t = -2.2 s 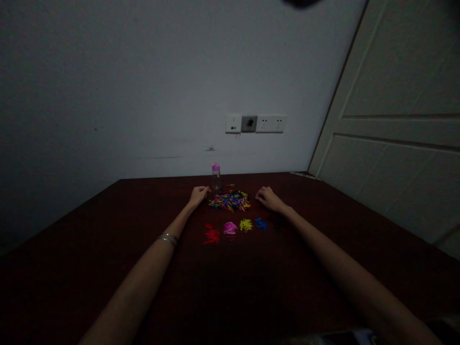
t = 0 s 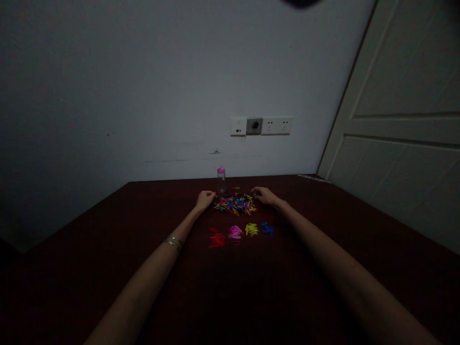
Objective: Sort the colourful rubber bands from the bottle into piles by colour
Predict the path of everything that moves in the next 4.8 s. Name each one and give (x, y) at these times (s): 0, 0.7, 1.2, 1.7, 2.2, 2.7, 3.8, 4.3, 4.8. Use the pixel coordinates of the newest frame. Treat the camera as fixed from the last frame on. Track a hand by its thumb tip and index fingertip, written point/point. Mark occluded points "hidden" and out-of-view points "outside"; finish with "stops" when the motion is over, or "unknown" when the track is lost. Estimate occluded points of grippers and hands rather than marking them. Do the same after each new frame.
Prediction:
black rubber band: (252, 194) (254, 197) (269, 211) hidden hidden hidden hidden hidden hidden
blue rubber band: hidden hidden hidden hidden hidden (226, 207) (240, 210) (266, 223) hidden
left hand: (215, 193)/(217, 198) (215, 194)/(217, 198) (216, 193)/(217, 199) (216, 193)/(218, 198) (216, 192)/(218, 196) (220, 211)/(224, 210) (239, 214)/(242, 215) (262, 223)/(266, 225) (231, 188)/(234, 190)
right hand: (256, 197)/(251, 194) (259, 197)/(252, 194) (280, 211)/(268, 210) (273, 207)/(270, 207) (267, 202)/(265, 202) stops

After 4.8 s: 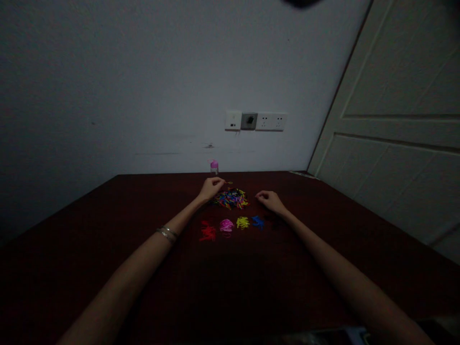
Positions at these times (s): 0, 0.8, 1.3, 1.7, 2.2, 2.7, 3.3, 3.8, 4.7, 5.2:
red rubber band: hidden (246, 202) (248, 201) (251, 201) (209, 219) hidden hidden hidden hidden hidden
blue rubber band: hidden hidden hidden hidden hidden hidden (211, 200) (211, 201) (254, 218) hidden
left hand: (224, 183)/(226, 185) (204, 182)/(207, 185) (205, 185)/(209, 188) (205, 186)/(209, 189) (205, 186)/(209, 189) (209, 187)/(211, 192) (207, 202)/(210, 202) (208, 202)/(210, 202) (248, 217)/(252, 219) (245, 201)/(245, 202)
right hand: (259, 198)/(256, 198) (250, 205)/(246, 200) (252, 204)/(246, 200) (255, 202)/(250, 198) (214, 217)/(206, 214) (243, 192)/(239, 191) (262, 194)/(258, 192) stops

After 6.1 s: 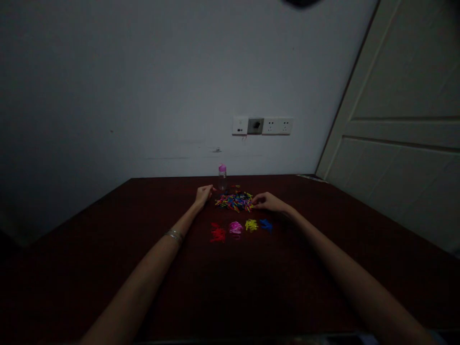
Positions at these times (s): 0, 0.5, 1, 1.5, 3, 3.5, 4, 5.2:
yellow rubber band: hidden hidden hidden hidden (237, 210) (237, 208) (251, 221) hidden
left hand: (213, 185)/(215, 191) (212, 185)/(214, 191) (211, 185)/(213, 190) (211, 185)/(214, 191) (233, 210)/(235, 211) (234, 209)/(236, 211) (246, 220)/(249, 223) (218, 190)/(219, 195)
right hand: (254, 207)/(252, 205) (255, 206)/(252, 204) (255, 205)/(252, 200) (258, 208)/(249, 202) (266, 199)/(265, 198) (267, 199)/(266, 198) (265, 200)/(264, 199) (254, 204)/(251, 204)

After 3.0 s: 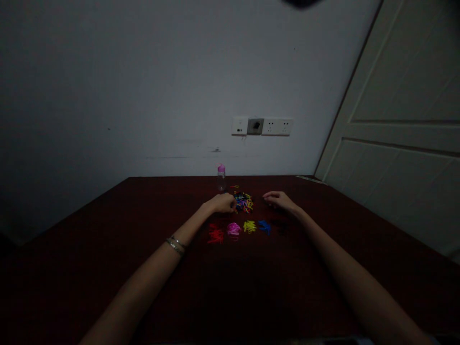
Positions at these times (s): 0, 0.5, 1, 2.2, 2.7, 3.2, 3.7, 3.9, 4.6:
yellow rubber band: (236, 211) (235, 209) (249, 222) hidden hidden hidden hidden hidden hidden
yellow rubber band: hidden hidden hidden (251, 203) (251, 201) (251, 199) (247, 205) (247, 218) hidden
left hand: (232, 211)/(233, 211) (233, 210)/(234, 212) (244, 221)/(247, 224) (217, 190)/(218, 195) (217, 191)/(218, 196) (226, 195)/(226, 197) (234, 201)/(236, 199) (223, 196)/(224, 197) (217, 198)/(218, 199)
right hand: (265, 200)/(264, 199) (266, 200)/(264, 199) (264, 201)/(262, 200) (252, 205)/(249, 205) (255, 200)/(253, 200) (253, 198)/(252, 201) (250, 204)/(249, 207) (252, 214)/(251, 217) (254, 209)/(252, 211)

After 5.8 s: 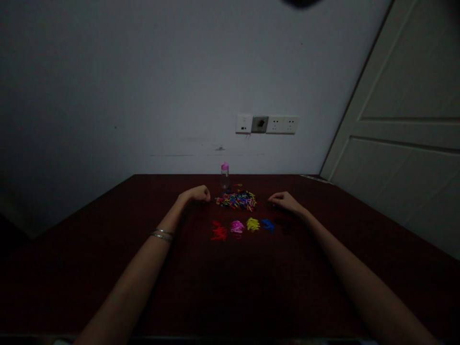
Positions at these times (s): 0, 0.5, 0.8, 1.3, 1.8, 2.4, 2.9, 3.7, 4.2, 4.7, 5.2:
black rubber band: (210, 201) (247, 204) (279, 219) hidden hidden hidden hidden hidden hidden hidden hidden
red rubber band: hidden hidden hidden hidden hidden (257, 204) (259, 202) (219, 228) hidden hidden hidden
left hand: (206, 201)/(208, 202) (242, 205)/(245, 207) (275, 218)/(277, 220) (247, 188)/(248, 187) (210, 181)/(213, 187) (208, 180)/(212, 186) (207, 180)/(211, 185) (208, 181)/(212, 187) (211, 184)/(213, 188) (220, 184)/(220, 187) (241, 210)/(237, 208)
right hand: (270, 200)/(269, 202) (271, 198)/(269, 200) (272, 197)/(270, 199) (271, 196)/(270, 198) (268, 202)/(266, 203) (259, 205)/(257, 203) (262, 201)/(262, 204) (223, 227)/(220, 227) (262, 193)/(260, 194) (276, 199)/(275, 199) (276, 199)/(274, 200)

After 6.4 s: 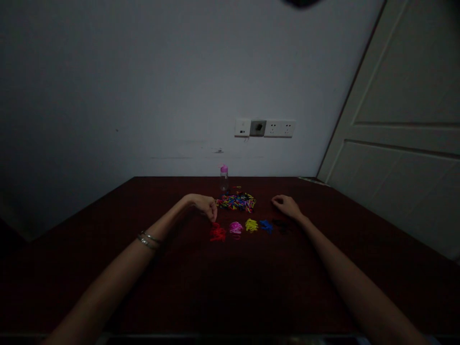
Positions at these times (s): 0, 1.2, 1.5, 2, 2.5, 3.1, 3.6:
yellow rubber band: hidden (253, 198) (254, 199) (256, 199) (255, 200) (253, 220) hidden
left hand: (211, 218)/(213, 215) (210, 186)/(211, 192) (210, 186)/(211, 192) (210, 186)/(211, 192) (210, 186)/(212, 192) (212, 188)/(212, 193) (229, 202)/(230, 202)
right hand: (274, 202)/(272, 201) (262, 200)/(256, 199) (259, 202)/(253, 200) (260, 200)/(256, 198) (258, 201)/(256, 201) (257, 216)/(255, 215) (272, 206)/(271, 207)

